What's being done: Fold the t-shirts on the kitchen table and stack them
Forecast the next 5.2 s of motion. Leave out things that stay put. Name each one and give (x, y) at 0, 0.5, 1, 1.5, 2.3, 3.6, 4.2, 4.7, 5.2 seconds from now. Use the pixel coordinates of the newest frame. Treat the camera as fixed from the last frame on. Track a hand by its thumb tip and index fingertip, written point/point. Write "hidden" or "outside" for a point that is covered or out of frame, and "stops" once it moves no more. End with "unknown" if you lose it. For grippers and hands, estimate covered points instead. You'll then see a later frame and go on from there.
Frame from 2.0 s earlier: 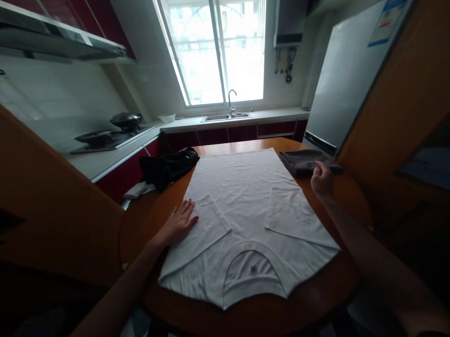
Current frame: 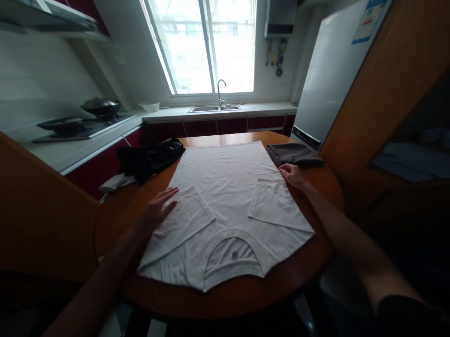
white t-shirt: (226, 195) (232, 193) (236, 193) (228, 198) (223, 199) stops
left hand: (177, 203)/(180, 190) (226, 205)/(232, 204) (213, 220)/(221, 217) (143, 270)/(140, 271) (170, 247)/(178, 227) (177, 229)/(182, 209) (175, 236)/(179, 217) stops
right hand: (279, 169)/(278, 170) (281, 175)/(280, 172) (281, 176)/(280, 174) (281, 177)/(279, 175) (279, 177)/(278, 175) (266, 196)/(261, 184) (263, 218)/(257, 203) (258, 218)/(258, 223) (256, 216)/(257, 221)

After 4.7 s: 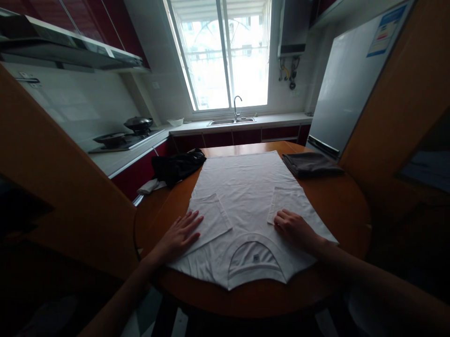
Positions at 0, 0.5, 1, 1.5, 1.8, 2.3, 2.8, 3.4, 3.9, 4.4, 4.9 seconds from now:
left hand: (199, 234)/(203, 217) (199, 234)/(203, 218) (199, 234)/(203, 217) (199, 233)/(203, 217) (199, 234)/(203, 217) (198, 234)/(203, 217) (205, 260)/(212, 235) (214, 286)/(220, 279) (203, 284)/(211, 277) (170, 272)/(179, 268) (172, 259)/(178, 260)
right hand: (277, 223)/(278, 229) (276, 222)/(277, 227) (280, 211)/(277, 204) (288, 197)/(294, 188) (289, 197)/(295, 187) (291, 199)/(291, 190) (292, 239)/(283, 222) (297, 270)/(298, 269) (308, 265)/(298, 260) (333, 251)/(325, 247) (331, 240)/(327, 241)

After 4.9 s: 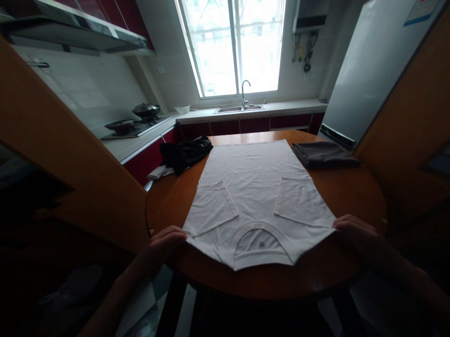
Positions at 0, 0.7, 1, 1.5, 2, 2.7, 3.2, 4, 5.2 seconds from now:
white t-shirt: (253, 191) (252, 180) (252, 178) (252, 169) (252, 167) (251, 167) (251, 167) (252, 202) (252, 201)
left hand: (180, 240)/(186, 241) (200, 196)/(199, 199) (198, 199)/(198, 198) (198, 165)/(196, 164) (205, 164)/(203, 164) (195, 177)/(193, 182) (198, 191)/(196, 193) (161, 266)/(159, 275) (187, 195)/(181, 199)
right hand: (341, 231)/(336, 232) (306, 188)/(308, 192) (308, 189)/(309, 192) (305, 154)/(306, 156) (297, 154)/(296, 156) (307, 170)/(310, 173) (310, 183)/(312, 188) (358, 245)/(362, 246) (316, 178)/(321, 182)

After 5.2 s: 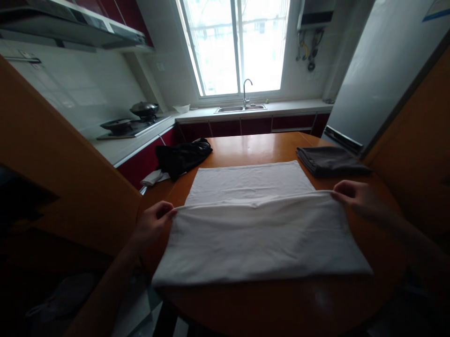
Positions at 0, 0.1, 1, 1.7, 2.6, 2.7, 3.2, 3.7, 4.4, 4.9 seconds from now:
left hand: (181, 210)/(176, 212) (185, 210)/(179, 212) (199, 260)/(208, 237) (249, 245)/(253, 219) (217, 205)/(216, 193) (212, 208)/(212, 196) (177, 221)/(178, 208) (169, 280)/(163, 278) (164, 284)/(160, 280) (202, 268)/(202, 241)
right hand: (328, 193)/(333, 195) (326, 193)/(331, 195) (311, 241)/(304, 221) (267, 230)/(266, 207) (288, 200)/(287, 186) (294, 201)/(293, 189) (327, 212)/(323, 204) (353, 256)/(358, 263) (364, 260)/(365, 262) (319, 260)/(314, 233)

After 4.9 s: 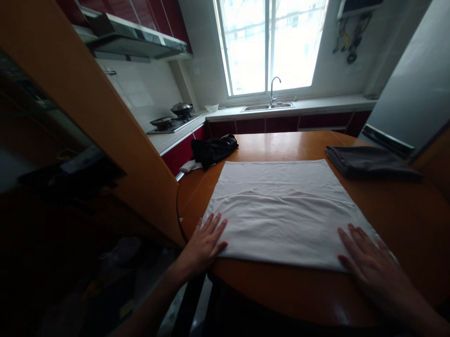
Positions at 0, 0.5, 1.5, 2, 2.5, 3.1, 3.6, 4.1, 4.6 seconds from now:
white t-shirt: (280, 206) (280, 206) (272, 212) (272, 205) (279, 210) (281, 226) (280, 225) (280, 226) (275, 206)
left hand: (227, 242)/(227, 221) (234, 228)/(235, 210) (228, 164)/(227, 161) (223, 150)/(219, 151) (199, 162)/(196, 163) (187, 238)/(194, 235) (186, 245)/(192, 242) (184, 240)/(191, 236) (210, 157)/(206, 157)
right hand: (341, 256)/(338, 231) (335, 230)/(333, 212) unknown

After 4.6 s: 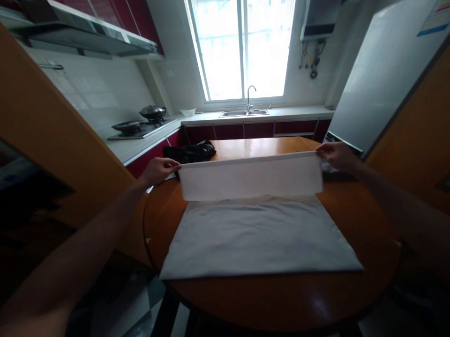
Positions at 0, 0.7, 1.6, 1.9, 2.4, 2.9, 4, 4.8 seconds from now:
left hand: (183, 168)/(179, 167) (202, 168)/(201, 165) (169, 275)/(163, 276) (165, 275)/(163, 274) (163, 285)/(159, 285) (160, 277)/(160, 270) (209, 173)/(210, 169) (175, 172)/(175, 172)
right hand: (317, 153)/(314, 153) (295, 160)/(293, 159) (353, 260)/(354, 266) (360, 262)/(360, 265) (362, 267)/(363, 269) (362, 261)/(357, 251) (287, 171)/(282, 168) (320, 164)/(324, 167)

